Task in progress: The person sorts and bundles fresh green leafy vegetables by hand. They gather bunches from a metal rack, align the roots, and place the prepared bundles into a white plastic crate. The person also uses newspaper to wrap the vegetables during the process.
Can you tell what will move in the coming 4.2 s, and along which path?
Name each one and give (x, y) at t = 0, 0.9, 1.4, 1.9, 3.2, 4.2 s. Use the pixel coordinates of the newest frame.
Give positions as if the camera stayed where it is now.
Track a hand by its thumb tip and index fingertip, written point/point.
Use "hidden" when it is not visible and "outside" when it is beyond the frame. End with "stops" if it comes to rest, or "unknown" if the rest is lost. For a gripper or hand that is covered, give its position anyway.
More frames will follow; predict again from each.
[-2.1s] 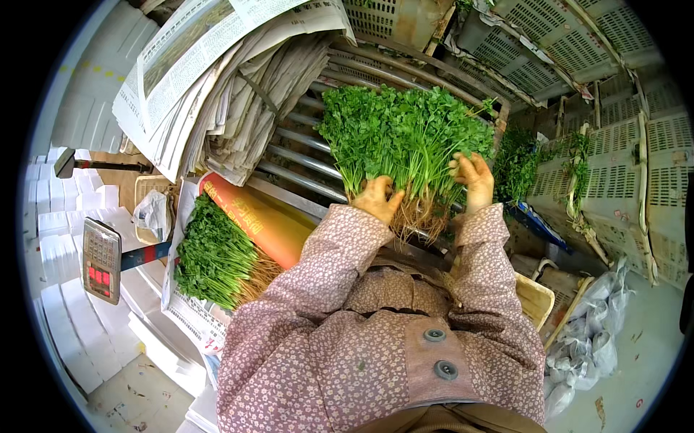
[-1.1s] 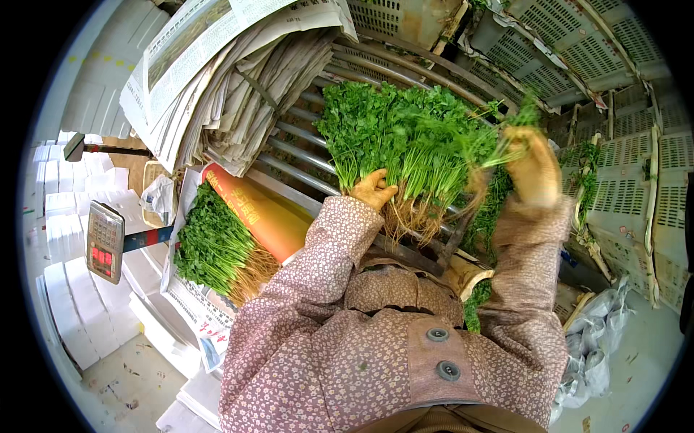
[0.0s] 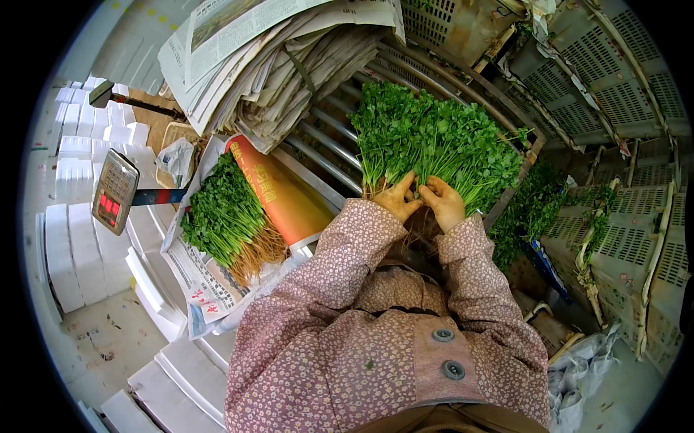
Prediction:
large bunch of cilantro with roots: (428, 158) (422, 155) (408, 155) (419, 156) (423, 154) (417, 150)
left hand: (418, 204)/(409, 168) (403, 201)/(405, 184) (355, 166)/(353, 163) (371, 171)/(365, 162) (375, 167)/(370, 151) (370, 151)/(356, 130)
right hand: (420, 187)/(429, 176) (407, 160)/(405, 142) (402, 165)/(404, 158) (405, 167)/(404, 165) (384, 174)/(396, 158) (407, 148)/(412, 143)

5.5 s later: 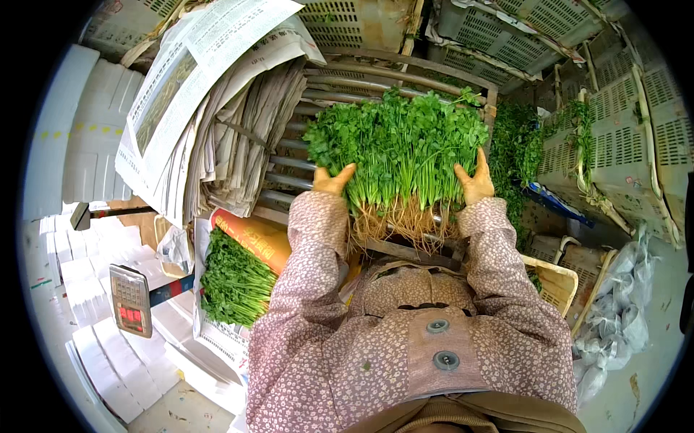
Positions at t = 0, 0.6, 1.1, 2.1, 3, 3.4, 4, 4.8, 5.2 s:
large bunch of cilantro with roots: (401, 162) (402, 162) (399, 154) (388, 156) (398, 160) stops
long-stemmed cilantro plant: hidden hidden hidden hidden hidden hidden hidden (408, 197) (561, 137)
left hand: (356, 167)/(326, 168) (397, 145)/(403, 123) (396, 126)/(407, 118) (384, 178)/(391, 178) (378, 177)/(380, 178) (386, 194)/(382, 197) (387, 196)/(377, 194) (399, 194)/(399, 200) (402, 172)/(401, 194)
right hand: (456, 165)/(481, 148) (402, 216)/(404, 205) (390, 171)/(393, 164) (391, 146)/(396, 139) (468, 126)/(460, 128) (430, 185)/(435, 182) (425, 198)/(432, 197) (409, 211)/(408, 215) (565, 154)/(536, 164)

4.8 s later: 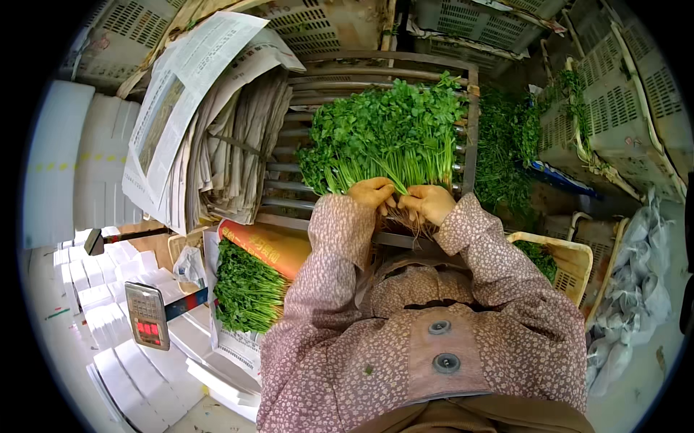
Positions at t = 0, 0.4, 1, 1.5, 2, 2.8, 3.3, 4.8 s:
large bunch of cilantro with roots: (388, 152) (391, 152) (392, 152) (386, 157) (389, 153) (370, 154) (365, 160) (366, 164)
long-stemmed cilantro plant: (400, 187) (529, 93) hidden hidden hidden hidden hidden hidden
small cilantro leaf scrap: (447, 80) (447, 80) (447, 80) (447, 80) (447, 80) (436, 81) (498, 39) hidden
left hand: (392, 186)/(394, 192) (393, 164)/(396, 187) (452, 187)/(460, 176) (437, 200)/(441, 190) (441, 193)/(453, 181) (426, 186)/(437, 173) (431, 183)/(438, 171) (320, 191)/(305, 182)
right hand: (403, 200)/(403, 205) (537, 109)/(510, 126) (445, 199)/(453, 199) (437, 159)/(438, 148) (502, 127)/(490, 123) (432, 106)/(430, 91) (454, 59)/(453, 37) (418, 145)/(427, 121)

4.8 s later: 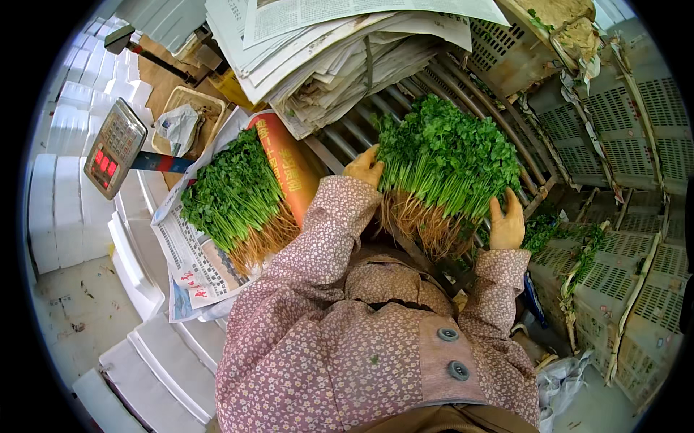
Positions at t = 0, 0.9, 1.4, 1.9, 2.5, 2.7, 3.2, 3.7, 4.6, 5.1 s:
large bunch of cilantro with roots: (440, 176) (450, 177) (465, 175) (461, 178) (463, 178) (460, 180) (457, 178) (503, 138) (444, 211) (444, 207)
left hand: (381, 161)/(371, 143) (415, 179)/(386, 164) (443, 193)/(451, 196) (447, 205)/(449, 215) (448, 207)/(451, 207) (432, 204)/(437, 202) (430, 222)/(420, 215) (460, 178)/(455, 121) (434, 198)/(420, 166) (428, 202)/(425, 172)
right hand: (492, 200)/(509, 188) (468, 218)/(490, 210) (464, 215)/(452, 206) (444, 213)/(431, 234) (462, 237)/(459, 206) (432, 217)/(414, 207) (438, 193)/(435, 189) (537, 132)/(538, 123) (464, 192)/(478, 183) (450, 159)/(456, 156)

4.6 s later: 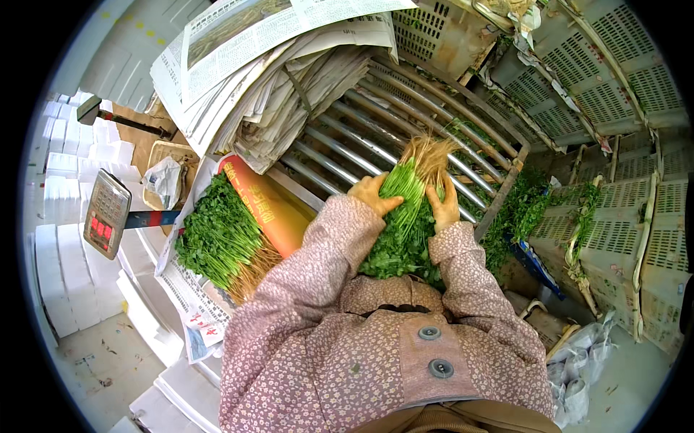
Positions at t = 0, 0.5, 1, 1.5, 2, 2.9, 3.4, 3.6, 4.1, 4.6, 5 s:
large bunch of cilantro with roots: (409, 211) (401, 207) (405, 206) (399, 204) (403, 208) (401, 208) (418, 212) stops
cilantro plant with thick root: hidden hidden hidden hidden hidden (411, 191) (450, 207) (440, 204) (423, 210) (348, 181) (447, 272)
left hand: (400, 199)/(382, 172) (394, 206)/(383, 177) (392, 184)/(381, 173) (392, 198)/(394, 180) (399, 174)/(393, 167) (401, 182)/(402, 172) (396, 172)/(398, 153) (429, 216)/(423, 204) (421, 207)/(413, 200) (344, 168)/(351, 170) (438, 251)/(437, 243)
right hand: (431, 185)/(446, 173) (403, 158)/(411, 153) (428, 166)/(437, 148) (401, 174)/(410, 173) (408, 185)/(411, 184) (407, 188)/(405, 186) (460, 194)/(454, 192) (445, 198)/(442, 185) (435, 203)/(433, 197) (568, 234)/(566, 215) (479, 244)/(467, 252)

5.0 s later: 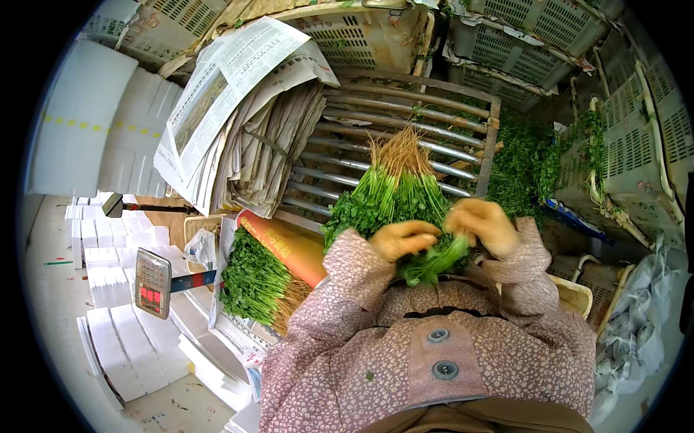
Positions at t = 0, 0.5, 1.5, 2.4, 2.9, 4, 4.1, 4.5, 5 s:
large bunch of cilantro with roots: (397, 199) (406, 201) (411, 206) (392, 206) (390, 204) (384, 203) (382, 204) (368, 202) (416, 206)
left hand: (429, 235)/(431, 228) (385, 178)/(353, 159) (414, 203)/(408, 177) (453, 237)/(457, 210) (456, 237)/(455, 211) (409, 239)/(414, 219) (409, 240)/(414, 218) (390, 230)/(395, 215) (401, 172)/(377, 164)
right hand: (456, 214)/(451, 226) (422, 164)/(432, 144) (465, 173)/(473, 165) (421, 180)/(415, 172) (417, 156)/(425, 154) (393, 173)/(394, 149) (401, 157)/(404, 135) (366, 177)/(359, 159) (460, 157)/(467, 151)

